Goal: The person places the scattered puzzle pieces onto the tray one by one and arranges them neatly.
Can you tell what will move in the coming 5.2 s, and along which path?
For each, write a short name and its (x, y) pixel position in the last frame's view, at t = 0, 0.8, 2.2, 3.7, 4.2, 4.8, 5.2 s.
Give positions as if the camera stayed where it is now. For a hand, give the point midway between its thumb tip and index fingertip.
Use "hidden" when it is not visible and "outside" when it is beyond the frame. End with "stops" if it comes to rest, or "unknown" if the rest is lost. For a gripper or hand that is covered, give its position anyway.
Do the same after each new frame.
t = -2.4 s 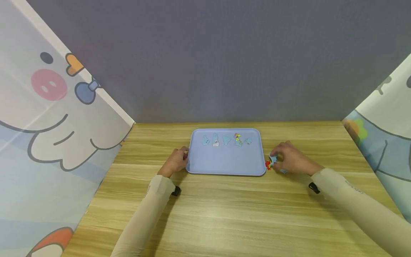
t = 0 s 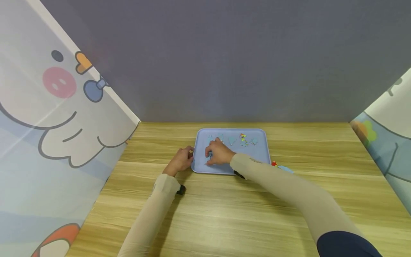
red and orange puzzle piece: (274, 163) (274, 163) (274, 163) (274, 159) (253, 160) (231, 160) (223, 159)
right hand: (206, 164) (213, 158) (269, 155) (277, 165) (255, 165) (233, 166) (224, 165)

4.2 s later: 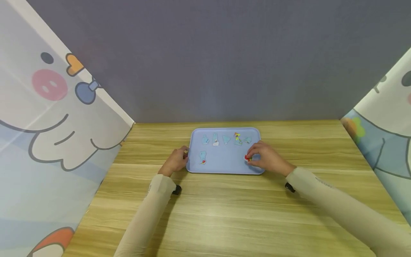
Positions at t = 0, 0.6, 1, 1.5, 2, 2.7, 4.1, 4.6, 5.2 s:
red and orange puzzle piece: (247, 158) (226, 159) (217, 159) stops
right hand: (249, 164) (227, 165) (218, 164) (215, 164) (215, 164) (224, 160) (275, 165) (281, 168) (284, 169)

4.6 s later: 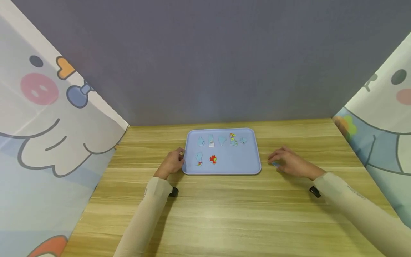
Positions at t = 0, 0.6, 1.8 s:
light blue puzzle piece: (275, 164) (279, 165) (243, 157)
right hand: (276, 168) (279, 168) (243, 161)

